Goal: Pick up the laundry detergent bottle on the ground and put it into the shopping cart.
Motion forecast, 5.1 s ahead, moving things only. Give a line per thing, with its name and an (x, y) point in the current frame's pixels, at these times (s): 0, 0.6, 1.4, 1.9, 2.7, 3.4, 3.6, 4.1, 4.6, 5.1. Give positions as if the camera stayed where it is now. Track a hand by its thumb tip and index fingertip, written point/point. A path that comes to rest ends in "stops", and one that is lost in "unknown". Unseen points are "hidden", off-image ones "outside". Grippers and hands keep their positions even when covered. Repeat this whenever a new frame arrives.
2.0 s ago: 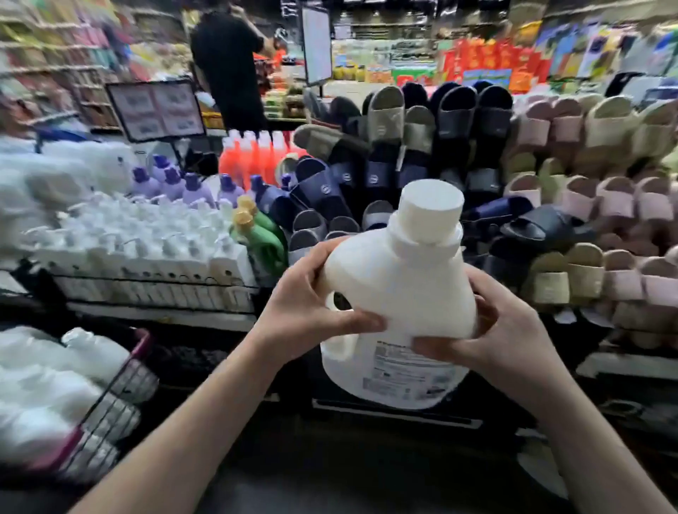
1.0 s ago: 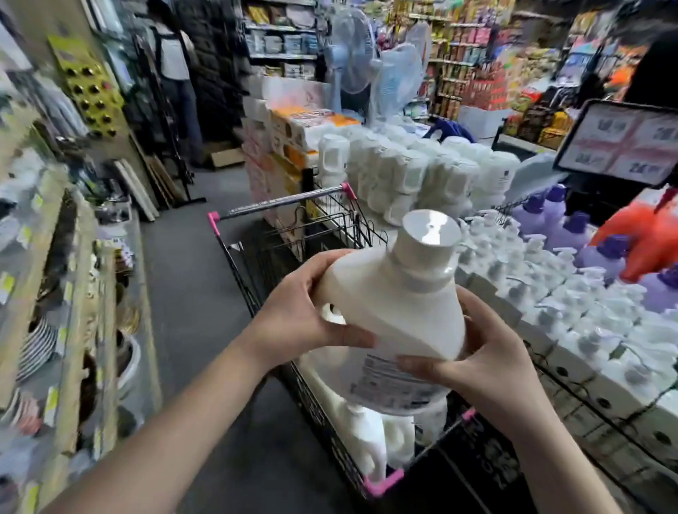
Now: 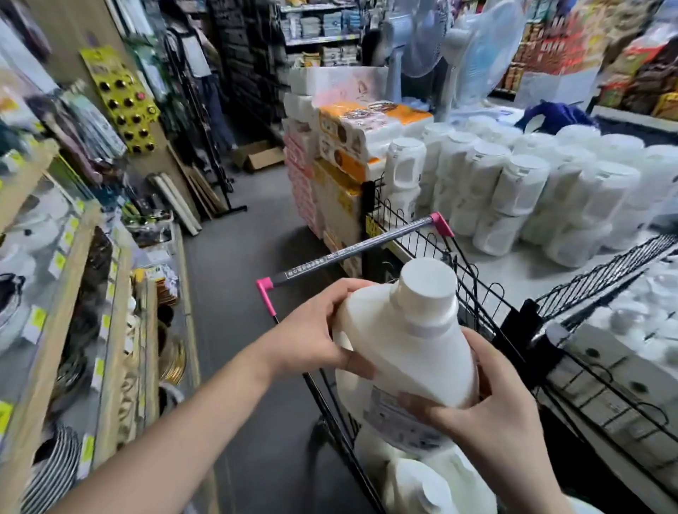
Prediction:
white laundry detergent bottle: (405, 360) (352, 339) (331, 343) (322, 346) (316, 337) (285, 310) (285, 310) (285, 310) hidden hidden
left hand: (377, 373)/(382, 290) (333, 358)/(361, 306) (313, 364)/(346, 320) (308, 361)/(327, 332) (304, 358)/(341, 310) (378, 220)/(433, 135) (408, 233)/(478, 131) (604, 458)/outside unknown
right hand: (399, 426)/(437, 336) (346, 387)/(386, 340) (317, 382)/(370, 348) (308, 388)/(355, 353) (309, 365)/(356, 336) (410, 237)/(518, 175) (437, 250)/(575, 177) unknown

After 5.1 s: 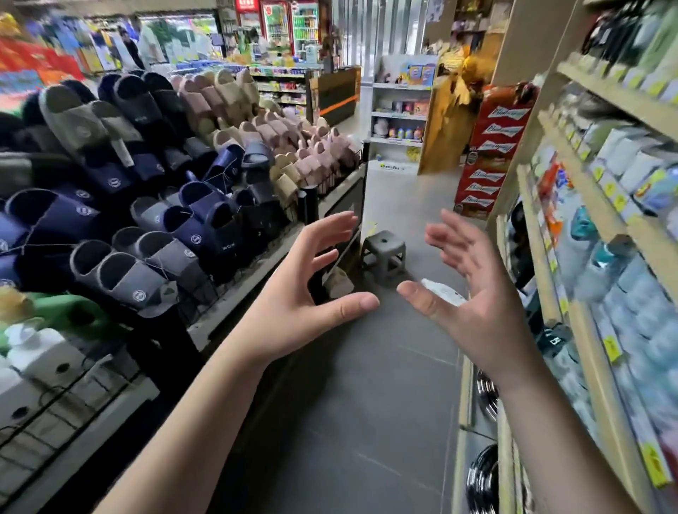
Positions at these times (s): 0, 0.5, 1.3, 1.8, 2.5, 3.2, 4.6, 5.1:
white laundry detergent bottle: (445, 293) (445, 293) (445, 293) (445, 293) (445, 293) (445, 293) (415, 302) (418, 282)
left hand: (376, 294)/(352, 218) (420, 205)/(411, 174) (427, 151)/(425, 138) (461, 147)/(453, 142) (440, 230)/(433, 226) (434, 273)/(426, 269) (418, 289)/(407, 286) (420, 275)/(409, 268)
right hand: (402, 291)/(434, 215) (441, 228)/(465, 190) (441, 161)/(457, 145) (470, 153)/(479, 143) (446, 237)/(451, 228) (443, 287)/(447, 279) (420, 286)/(427, 300) (421, 277)/(430, 280)

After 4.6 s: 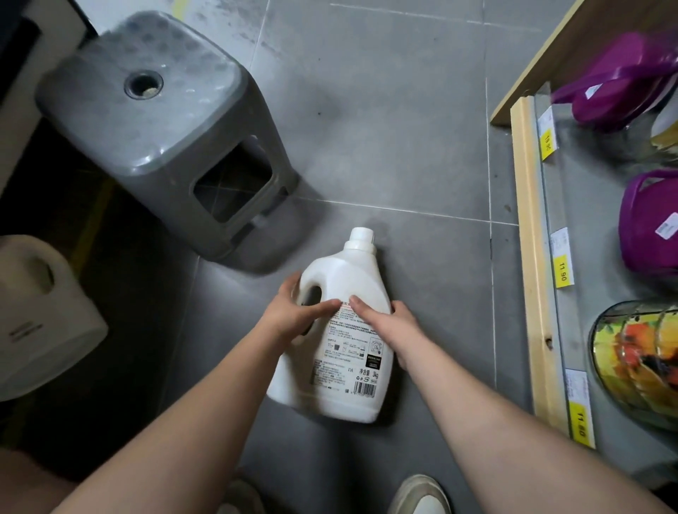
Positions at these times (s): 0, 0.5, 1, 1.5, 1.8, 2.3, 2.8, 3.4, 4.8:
white laundry detergent bottle: (337, 334) (335, 265) (332, 268) (328, 284) (324, 273) (289, 119) hidden hidden hidden
left hand: (338, 302)/(302, 271) (335, 257)/(290, 210) (328, 304)/(296, 219) (324, 332)/(300, 251) (325, 325)/(295, 246) (245, 222)/outside unknown
right hand: (344, 298)/(375, 307) (344, 254)/(379, 238) (341, 309)/(377, 232) (338, 337)/(368, 250) (337, 323)/(358, 248) (311, 251)/outside unknown

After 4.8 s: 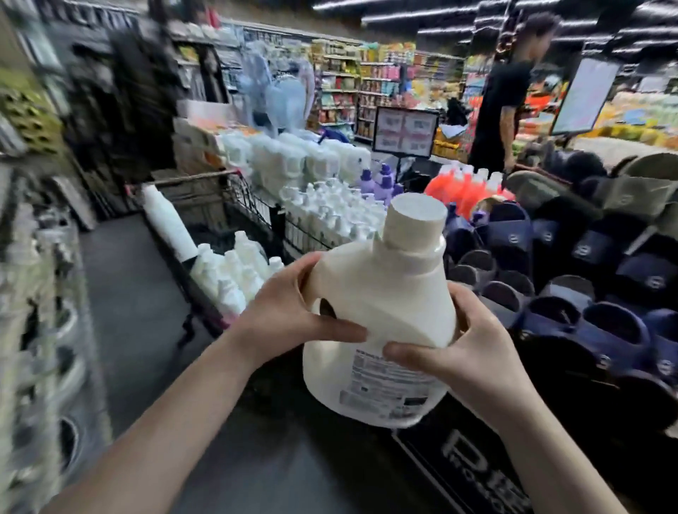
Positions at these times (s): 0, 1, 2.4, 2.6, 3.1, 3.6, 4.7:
white laundry detergent bottle: (379, 326) (203, 223) (239, 244) (237, 251) (234, 254) stops
left hand: (365, 343)/(354, 266) (158, 190)/(152, 166) (196, 199)/(211, 190) (197, 205)/(213, 197) (197, 209)/(214, 201) (200, 206)/(216, 196) (196, 210)/(211, 199)
right hand: (388, 358)/(417, 287) (164, 188)/(183, 168) (197, 203)/(215, 193) (199, 210)/(214, 198) (197, 209)/(217, 205) (200, 211)/(226, 208) (199, 218)/(223, 209)

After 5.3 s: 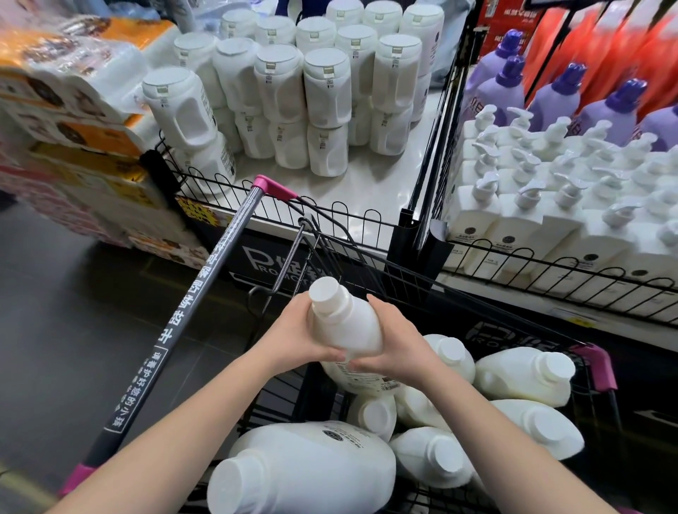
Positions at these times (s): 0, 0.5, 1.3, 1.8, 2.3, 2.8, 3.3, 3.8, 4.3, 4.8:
white laundry detergent bottle: (352, 339) (359, 344) (359, 344) (360, 350) (360, 350) (360, 350) hidden hidden hidden hidden
left hand: (346, 359)/(332, 298) (344, 350)/(326, 290) (350, 348)/(330, 290) (363, 317)/(335, 247) (557, 284)/(543, 141) outside unknown
right hand: (348, 365)/(367, 293) (352, 353)/(364, 303) (342, 354)/(371, 296) (365, 322)/(397, 263) (563, 273)/(635, 183) outside unknown

